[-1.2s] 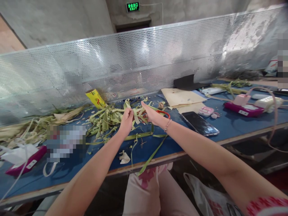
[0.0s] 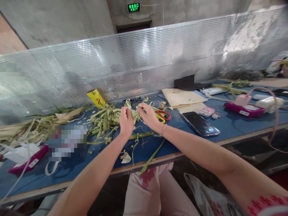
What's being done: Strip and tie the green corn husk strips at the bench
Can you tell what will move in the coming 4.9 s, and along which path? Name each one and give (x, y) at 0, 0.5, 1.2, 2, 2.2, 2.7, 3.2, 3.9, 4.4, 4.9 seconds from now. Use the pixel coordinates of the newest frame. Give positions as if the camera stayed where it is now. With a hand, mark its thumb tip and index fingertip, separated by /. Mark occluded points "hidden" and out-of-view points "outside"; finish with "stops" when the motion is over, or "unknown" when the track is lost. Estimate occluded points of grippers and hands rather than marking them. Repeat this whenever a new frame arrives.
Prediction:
pale green corn husk strip: (134, 113) (135, 112) (135, 113) (135, 112) (135, 112) (136, 110) (138, 111) (140, 110) (140, 110) (137, 110)
left hand: (129, 109)/(130, 112) (130, 110)/(130, 111) (128, 109)/(129, 113) (124, 107)/(124, 110) (123, 107)/(124, 109) (117, 105)/(118, 109) (137, 110)/(137, 114) (138, 114)/(137, 115) (139, 113)/(139, 114) (137, 114)/(137, 113)
right hand: (138, 107)/(140, 112) (140, 104)/(139, 107) (140, 106)/(138, 108) (142, 103)/(140, 105) (143, 102)/(141, 103) (146, 99)/(144, 101) (144, 101)/(143, 103) (145, 99)/(145, 103) (146, 98)/(144, 102) (139, 107)/(141, 109)

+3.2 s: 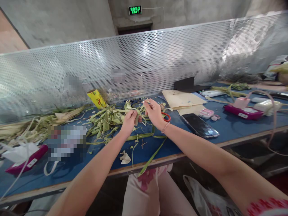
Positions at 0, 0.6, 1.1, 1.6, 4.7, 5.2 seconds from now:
right hand: (144, 102)/(143, 104) (146, 100)/(145, 104) (146, 99)/(145, 103) (139, 108)/(141, 110) stops

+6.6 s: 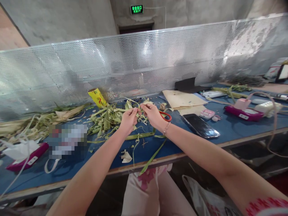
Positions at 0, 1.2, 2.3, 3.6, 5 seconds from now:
pale green corn husk strip: (139, 108) (140, 109) (140, 110) (136, 109) (136, 117)
left hand: (138, 107)/(139, 111) (141, 113)/(140, 111) (139, 113)/(139, 110) (137, 116)/(139, 117) (134, 109)/(131, 113)
right hand: (140, 104)/(141, 108) (141, 104)/(142, 107) (141, 104)/(143, 107) (137, 115)/(132, 108) (138, 119)/(133, 118)

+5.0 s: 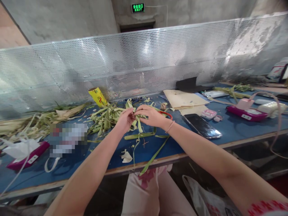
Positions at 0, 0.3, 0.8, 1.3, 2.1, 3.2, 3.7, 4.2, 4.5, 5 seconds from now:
pale green corn husk strip: (137, 117) (137, 114) (137, 111) (140, 112) (138, 111) (137, 113) (140, 110) (140, 107) (142, 109) (140, 113)
left hand: (135, 108)/(132, 112) (136, 110)/(136, 114) (142, 115)/(138, 113) (143, 113)/(139, 114) (137, 109)/(135, 111) (144, 117)/(140, 116) (139, 109)/(141, 114) (140, 109)/(139, 113) (144, 112)/(140, 116) (139, 111)/(138, 112)
right hand: (139, 118)/(134, 117) (139, 109)/(142, 117) (138, 111)/(140, 109) (143, 113)/(139, 109) (142, 110)/(145, 113) (139, 112)/(139, 113) (139, 112)/(143, 105) (140, 107)/(139, 103) (142, 104)/(140, 108) (139, 109)/(145, 111)

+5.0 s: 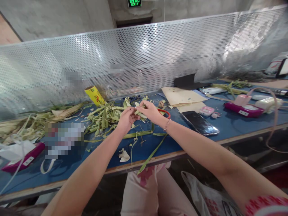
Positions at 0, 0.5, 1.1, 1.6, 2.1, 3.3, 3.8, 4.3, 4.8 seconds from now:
left hand: (136, 110)/(135, 111) (136, 114)/(135, 109) (138, 111)/(136, 111) (134, 111)/(134, 110) (131, 110)/(133, 109) (127, 107)/(127, 106) (136, 108)/(132, 109) (134, 111)/(135, 111) (131, 116)/(136, 116)
right hand: (136, 107)/(142, 109) (138, 104)/(144, 106) (137, 107)/(139, 108) (134, 106)/(136, 110) (137, 109)/(138, 109) (145, 98)/(143, 99) (144, 99)/(143, 100) (140, 108)/(139, 109) (142, 111)/(138, 113)

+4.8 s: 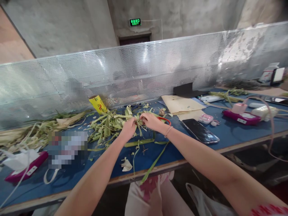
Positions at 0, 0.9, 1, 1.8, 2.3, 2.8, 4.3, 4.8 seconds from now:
pale green corn husk strip: (138, 122) (139, 122) (139, 122) (141, 122) (144, 119) (141, 122) (141, 116) (139, 117)
left hand: (133, 124)/(138, 124) (139, 125)/(141, 125) (139, 126)/(140, 126) (143, 126)/(142, 125) (146, 130)/(145, 125) (144, 127)/(141, 123) (142, 120)/(138, 123) (140, 120)/(139, 122)
right hand: (144, 119)/(140, 121) (144, 120)/(140, 119) (143, 120)/(140, 120) (140, 119)/(140, 120) (143, 111)/(144, 112) (138, 117)/(143, 120) (141, 111)/(143, 113) (141, 113)/(145, 115)

